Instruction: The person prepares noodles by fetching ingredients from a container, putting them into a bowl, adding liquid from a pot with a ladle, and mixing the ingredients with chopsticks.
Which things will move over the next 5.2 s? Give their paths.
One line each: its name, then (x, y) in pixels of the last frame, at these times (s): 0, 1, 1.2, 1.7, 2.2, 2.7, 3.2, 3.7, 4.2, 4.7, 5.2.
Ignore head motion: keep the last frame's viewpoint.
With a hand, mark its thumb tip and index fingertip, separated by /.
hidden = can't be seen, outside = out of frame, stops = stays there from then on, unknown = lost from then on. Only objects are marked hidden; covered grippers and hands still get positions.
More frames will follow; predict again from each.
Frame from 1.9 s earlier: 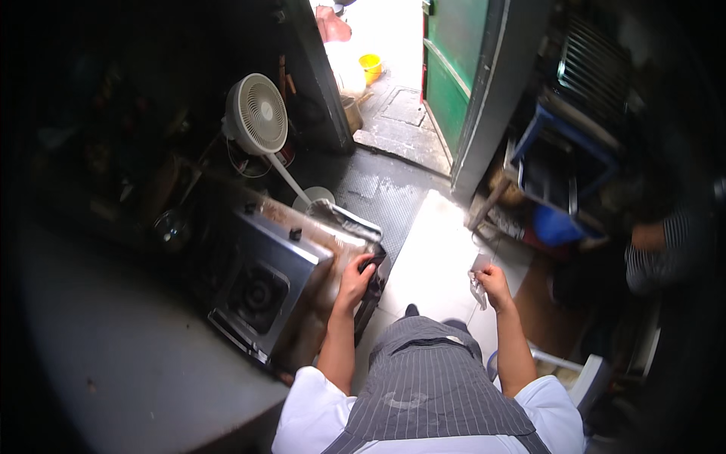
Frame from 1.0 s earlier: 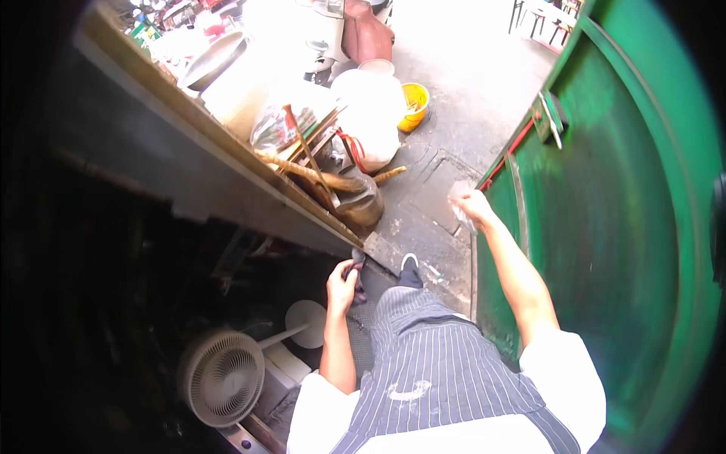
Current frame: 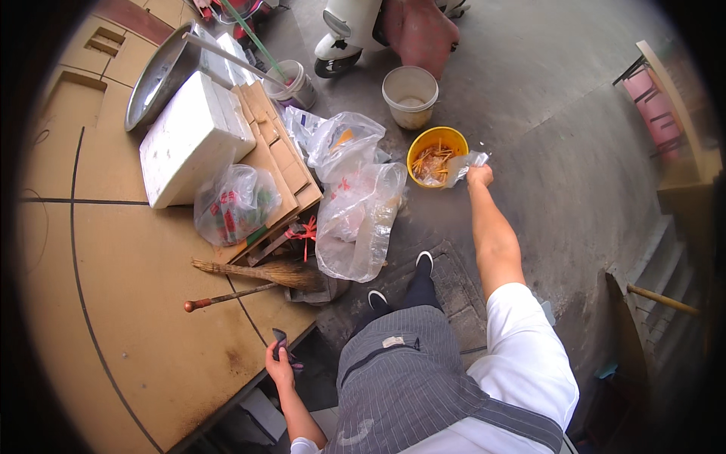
purple and black cleaning cloth: (285, 352) (297, 419) (291, 428) outside outside outside outside outside outside outside outside
left hand: (281, 349)/(276, 343) (304, 423)/(304, 424) (292, 430)/(293, 430) outside outside outside outside outside outside outside outside
right hand: (473, 167)/(478, 165) (331, 301)/(333, 300) (294, 321)/(297, 318) (247, 392)/(247, 391) outside outside outside outside outside outside outside

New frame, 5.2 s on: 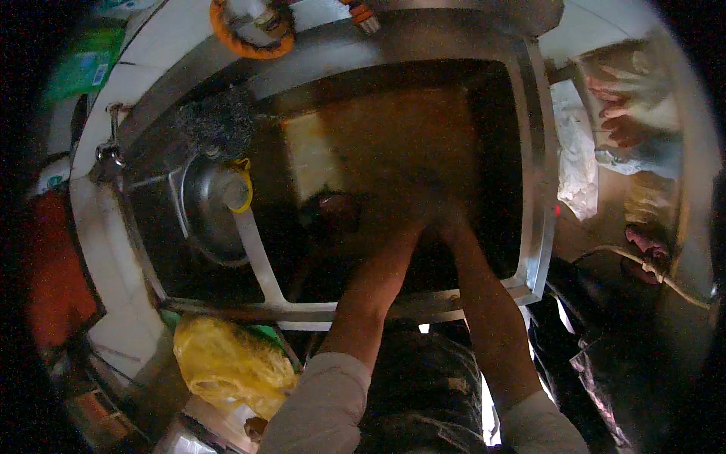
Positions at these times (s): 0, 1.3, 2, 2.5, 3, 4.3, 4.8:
purple and black cleaning cloth: (431, 199) (447, 213) (454, 210) (447, 211) (425, 212) (427, 191) (423, 173)
left hand: (442, 188)/(431, 172) (464, 206)/(454, 197) (462, 210)/(454, 197) (449, 197)/(440, 182) (412, 182)/(400, 170) (452, 193)/(439, 180) (438, 163)/(425, 167)
right hand: (434, 198)/(432, 191) (455, 199)/(460, 192) (447, 201)/(452, 193) (443, 211)/(447, 200) (436, 210)/(442, 200) (422, 228)/(412, 201) (407, 206)/(411, 189)

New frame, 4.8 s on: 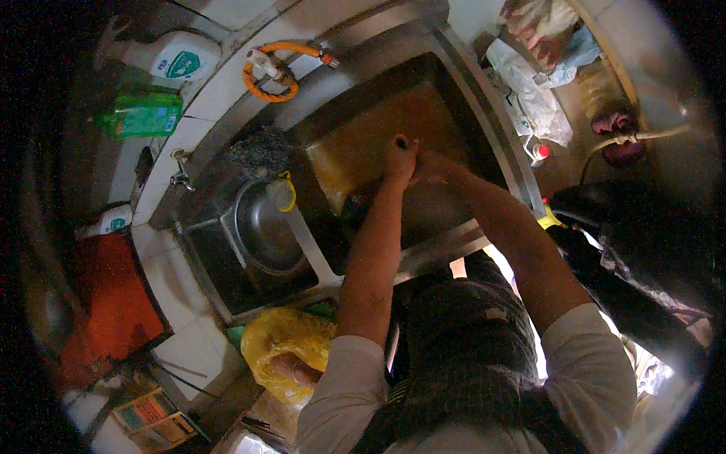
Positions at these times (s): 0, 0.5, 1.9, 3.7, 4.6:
purple and black cleaning cloth: (408, 153) (410, 158) (399, 156) hidden (577, 425)
left hand: (415, 141)/(408, 148) (415, 164)/(403, 139) (386, 126)/(384, 127) (453, 231)/(446, 218) (580, 421)/(583, 416)
right hand: (405, 180)/(407, 169) (424, 184)/(419, 179) (402, 176)/(406, 175) (451, 237)/(464, 211) (574, 435)/(578, 427)

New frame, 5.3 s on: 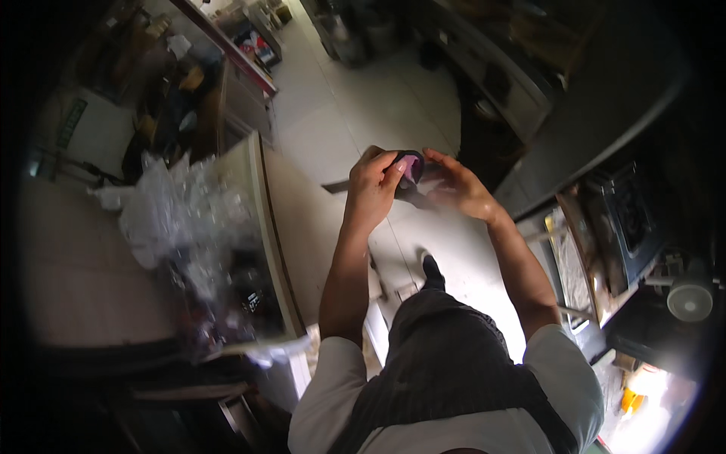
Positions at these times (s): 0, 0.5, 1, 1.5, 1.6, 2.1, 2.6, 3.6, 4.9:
purple and black cleaning cloth: (408, 173) (343, 51) (297, 58) (227, 76) (204, 84) (214, 136) (216, 102) (220, 105) (210, 100)
left hand: (401, 166)/(401, 163) (314, 31)/(320, 33) (277, 63)/(274, 67) (220, 87)/(215, 87) (205, 91)/(200, 91) (213, 135)/(208, 145) (220, 94)/(210, 104) (226, 94)/(217, 102) (214, 94)/(204, 102)
right hand: (432, 199)/(427, 160) (363, 40)/(357, 46) (300, 45)/(300, 49) (231, 67)/(229, 67) (214, 74)/(210, 75) (248, 77)/(246, 79) (269, 68)/(269, 69) (219, 100)/(218, 102) (259, 61)/(259, 61)

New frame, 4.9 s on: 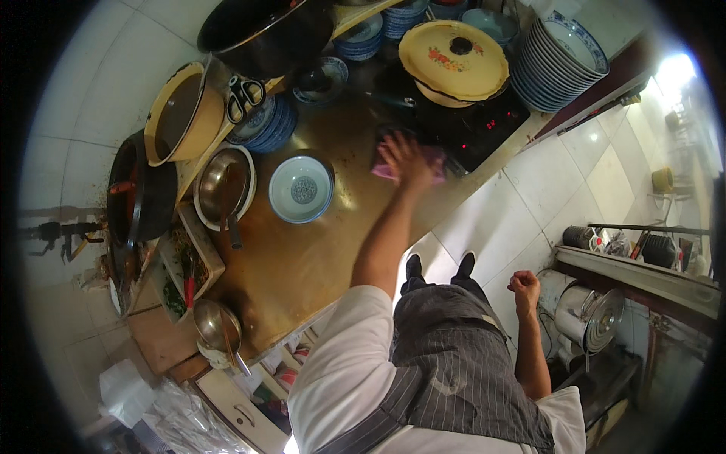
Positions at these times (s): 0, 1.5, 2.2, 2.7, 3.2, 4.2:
small stack of light blue bowls: (301, 188) (475, 8) hidden hidden hidden hidden
left hand: (432, 160)/(405, 137) (455, 12)/(445, 10) (446, 21)/(434, 23) (538, 22)/(526, 17) (638, 130)/(633, 126) (640, 88)/(638, 86)
right hand: (514, 278)/(514, 276) (546, 291)/(548, 290) (579, 278)/(580, 277) (609, 187)/(609, 187) (646, 170)/(645, 170) (658, 125)/(655, 123)

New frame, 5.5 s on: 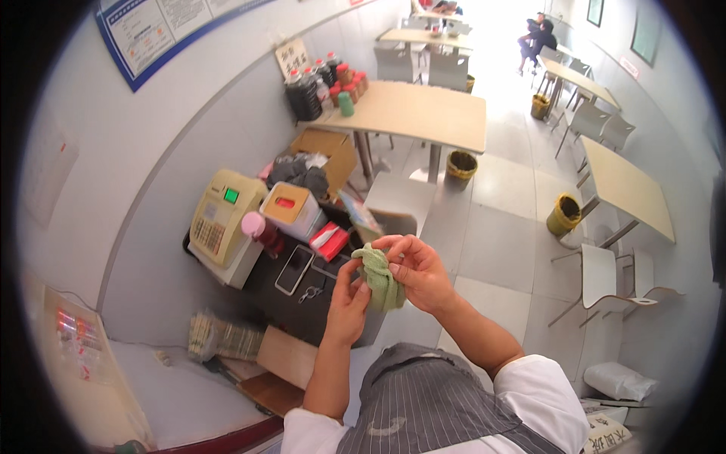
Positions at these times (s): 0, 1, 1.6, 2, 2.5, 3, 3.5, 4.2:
green towel: (381, 278) (374, 399) outside outside outside outside outside (344, 446)
left hand: (364, 279)/(361, 260) (373, 393)/(370, 384) outside outside outside outside outside (323, 452)/(357, 453)
right hand: (391, 265)/(393, 258) (379, 389)/(359, 379) outside outside outside outside outside outside/(323, 449)

